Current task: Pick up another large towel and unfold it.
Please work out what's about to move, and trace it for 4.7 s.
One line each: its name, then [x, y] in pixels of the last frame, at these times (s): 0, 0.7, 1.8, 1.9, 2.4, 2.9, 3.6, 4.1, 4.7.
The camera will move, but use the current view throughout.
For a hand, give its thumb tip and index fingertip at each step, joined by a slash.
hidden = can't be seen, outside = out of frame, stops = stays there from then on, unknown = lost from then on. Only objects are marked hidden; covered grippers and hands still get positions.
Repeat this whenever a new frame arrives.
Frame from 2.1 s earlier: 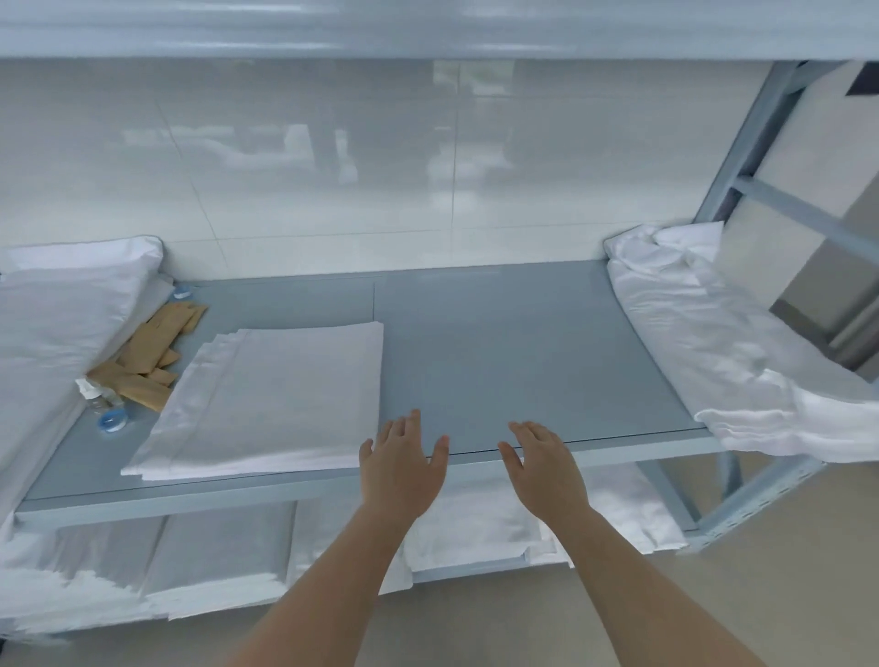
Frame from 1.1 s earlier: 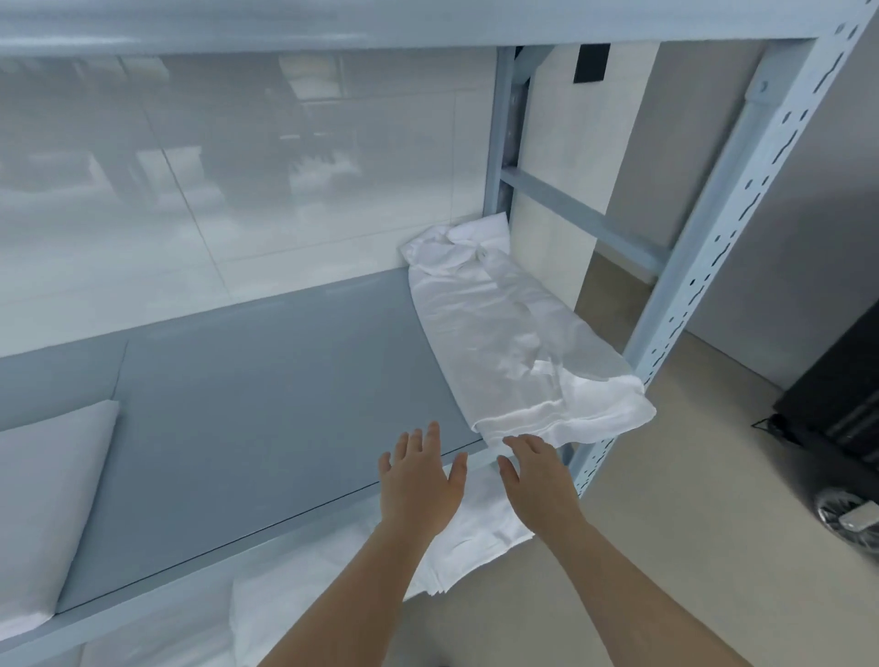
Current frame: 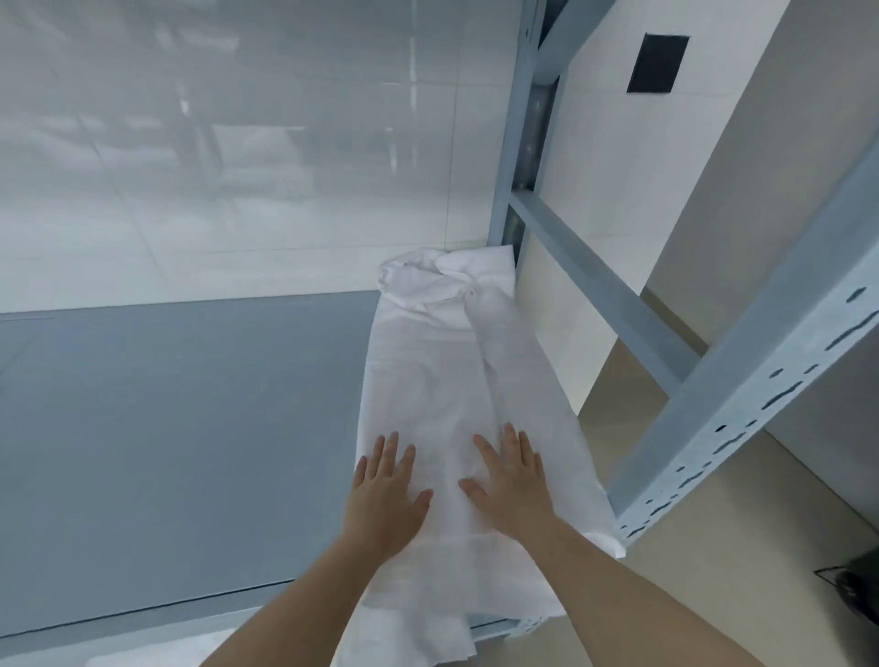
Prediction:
large white towel: [460, 419] [441, 432] [282, 461] [284, 460] [294, 452] [276, 453] [192, 457] [127, 485] [196, 442]
left hand: [427, 484]/[408, 438] [396, 531]/[371, 473] [200, 588]/[186, 521] [210, 578]/[192, 519] [309, 520]/[267, 462] [279, 483]/[242, 441] outside outside [34, 458]/[28, 414]
right hand: [462, 474]/[478, 430] [420, 498]/[439, 452] [234, 546]/[272, 488] [246, 540]/[279, 488] [274, 468]/[299, 463] [250, 450]/[242, 441] outside outside [122, 390]/[131, 345]

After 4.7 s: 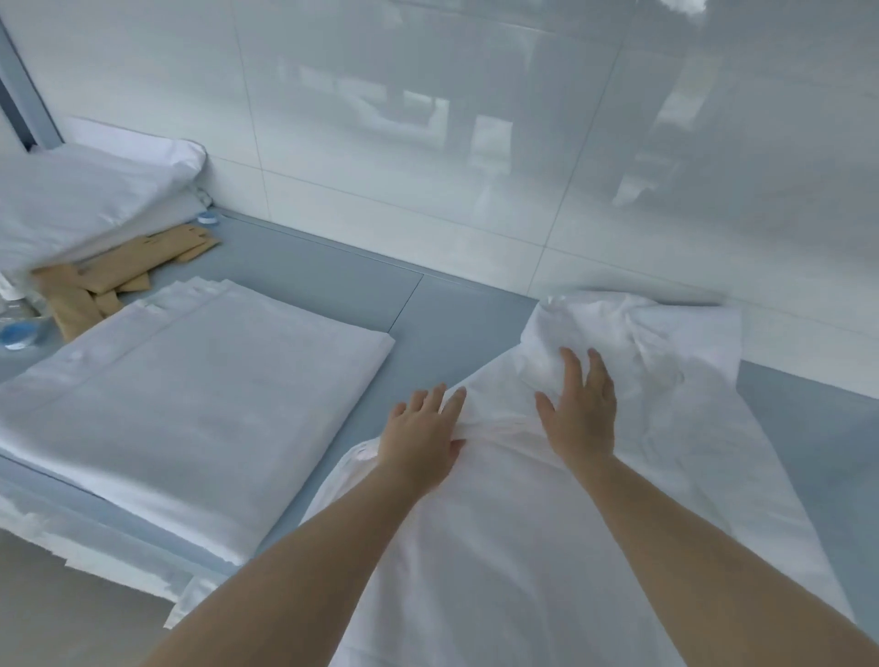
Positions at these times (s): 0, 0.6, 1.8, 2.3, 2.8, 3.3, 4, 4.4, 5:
large white towel: [604, 488] [538, 426] [558, 510] [596, 558] [633, 560] [608, 520] [659, 552] [664, 557] [684, 582]
left hand: [455, 433]/[458, 385] [373, 392]/[371, 373] [635, 574]/[602, 495] [760, 638]/[704, 546] [756, 651]/[702, 566] [710, 505]/[652, 443] [743, 563]/[686, 486] [749, 543]/[697, 476] outside
right hand: [544, 396]/[566, 352] [518, 271]/[512, 277] [626, 523]/[648, 465] [815, 574]/[785, 539] outside [751, 490]/[748, 464] outside [874, 578]/[868, 530] outside

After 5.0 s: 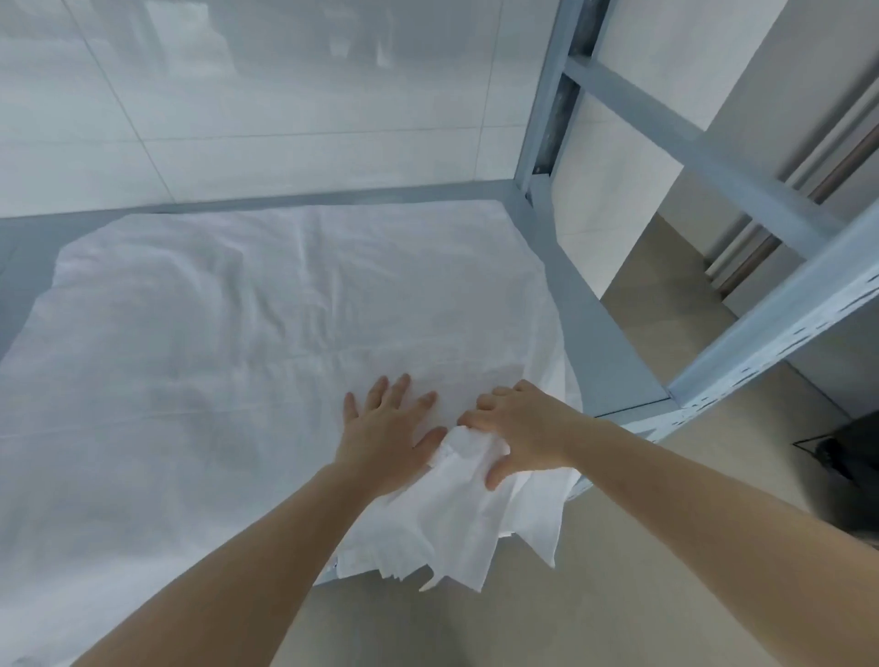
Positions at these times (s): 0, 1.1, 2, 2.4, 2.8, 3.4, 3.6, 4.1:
large white towel: [288, 385] [315, 384] [338, 375] [336, 381] [340, 378] [339, 381] [334, 384] [326, 388]
left hand: [439, 424]/[431, 386] [472, 455]/[465, 427] [512, 466]/[511, 429] [519, 469]/[511, 423] [525, 475]/[513, 418] [510, 510]/[517, 441] [515, 521]/[520, 442] [476, 452]/[487, 425]
right hand: [479, 477]/[465, 429] [567, 468]/[564, 470] [570, 458]/[584, 456] [611, 468]/[606, 462] [540, 487]/[533, 485] [584, 489]/[575, 506] [554, 512]/[553, 510] [499, 461]/[527, 467]

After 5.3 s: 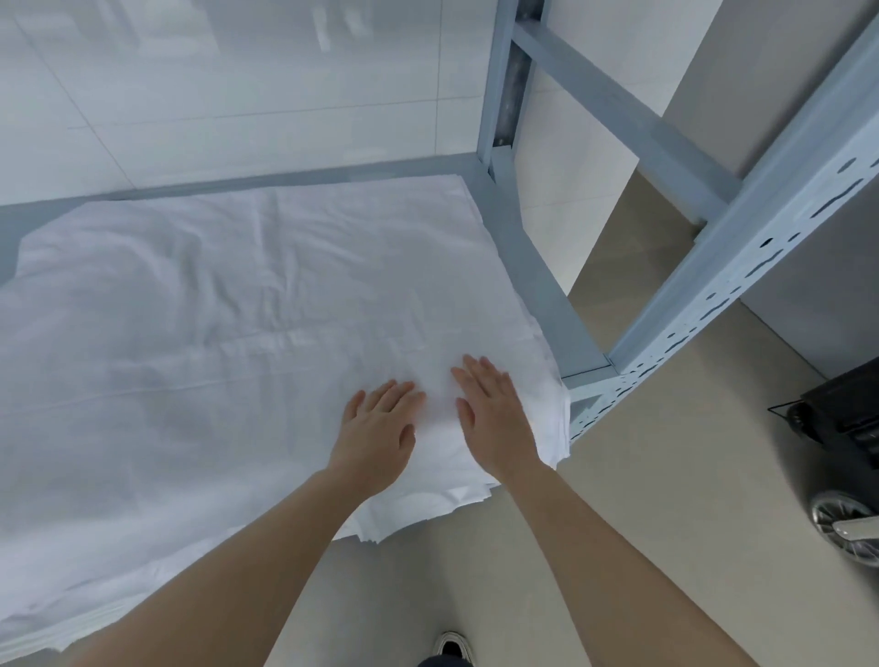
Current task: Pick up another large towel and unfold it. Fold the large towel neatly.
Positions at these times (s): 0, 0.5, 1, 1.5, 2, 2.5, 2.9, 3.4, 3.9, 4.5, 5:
large white towel: [275, 364] [278, 362] [230, 345] [197, 314] [173, 288] [164, 281] [175, 283] [159, 281] [153, 277] [180, 281] [180, 291]
left hand: [408, 418]/[420, 385] [265, 401]/[220, 370] [147, 327]/[111, 302] [87, 245]/[51, 228] [67, 236]/[66, 221] [82, 240]/[74, 246] [67, 234]/[62, 238] [80, 235]/[55, 219] [42, 228]/outside [86, 236]/[56, 214] [84, 253]/[45, 232]
right hand: [461, 397]/[455, 367] [384, 381]/[385, 340] [178, 323]/[175, 289] [99, 244]/[105, 220] [82, 214]/[73, 208] [71, 211]/[76, 213] [75, 236]/[93, 221] [76, 185]/[82, 194] [78, 231]/[63, 209] [78, 221]/[65, 208] [112, 231]/[98, 212]

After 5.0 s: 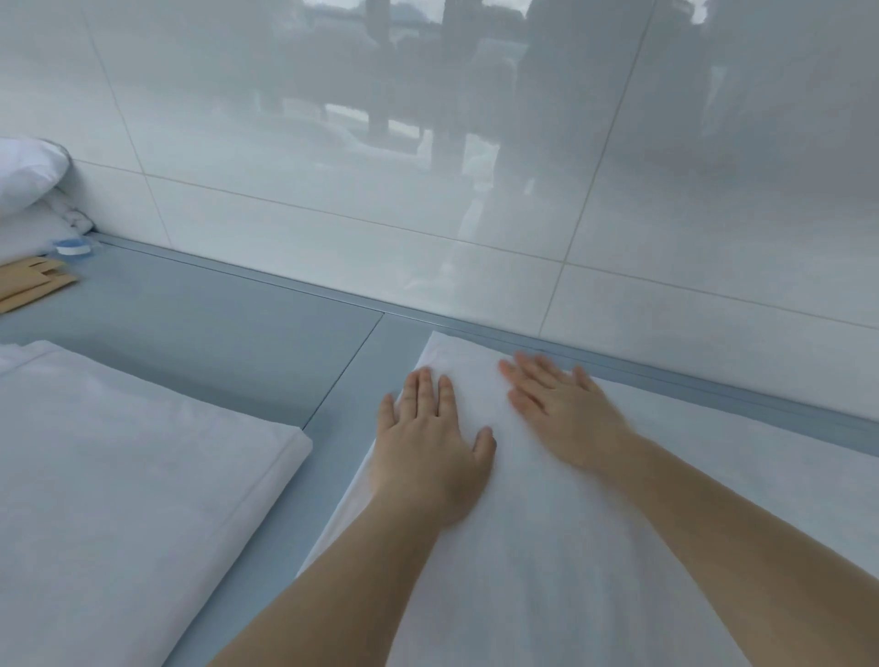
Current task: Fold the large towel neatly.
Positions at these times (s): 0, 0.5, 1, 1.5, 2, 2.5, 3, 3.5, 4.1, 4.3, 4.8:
large white towel: [584, 543] [681, 618] [717, 630] [659, 579] [689, 591] [717, 604] outside outside outside outside outside
left hand: [483, 420]/[444, 366] [668, 504]/[620, 423] [663, 481]/[611, 406] [646, 437]/[601, 379] [657, 442]/[660, 407] outside outside outside outside/[750, 653] outside/[555, 590] outside/[436, 646]
right hand: [513, 393]/[501, 357] [786, 534]/[763, 468] [829, 514]/[822, 462] [707, 437]/[701, 395] outside outside outside outside outside outside outside

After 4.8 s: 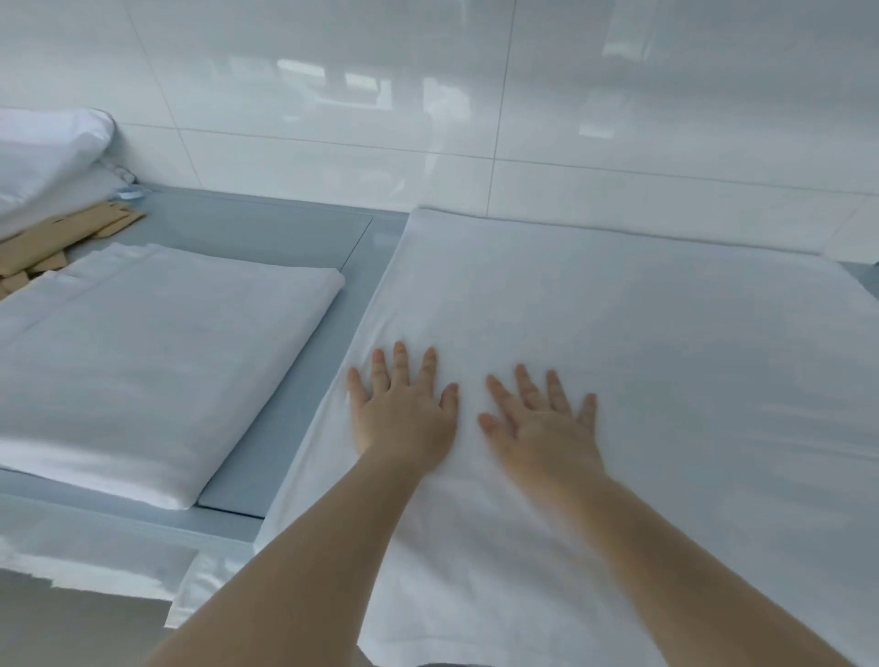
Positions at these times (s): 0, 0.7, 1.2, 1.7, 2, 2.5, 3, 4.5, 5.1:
large white towel: [591, 419] [678, 453] [684, 444] [707, 459] [709, 457] [698, 443] [681, 443] [680, 449] [686, 452]
left hand: [451, 381]/[428, 339] [559, 482]/[523, 414] [756, 543]/[700, 450] [715, 527]/[698, 464] [630, 562]/[566, 464] [591, 528]/[534, 437] [585, 497]/[532, 414] [482, 500]/[485, 474] [442, 596]/[509, 514]
right hand: [483, 409]/[491, 368] [688, 519]/[680, 456] [869, 449]/[867, 411] [725, 547]/[705, 483] [835, 594]/[828, 516] [824, 559]/[819, 488] [756, 500]/[762, 453] [823, 606]/[822, 540] outside/[587, 545]

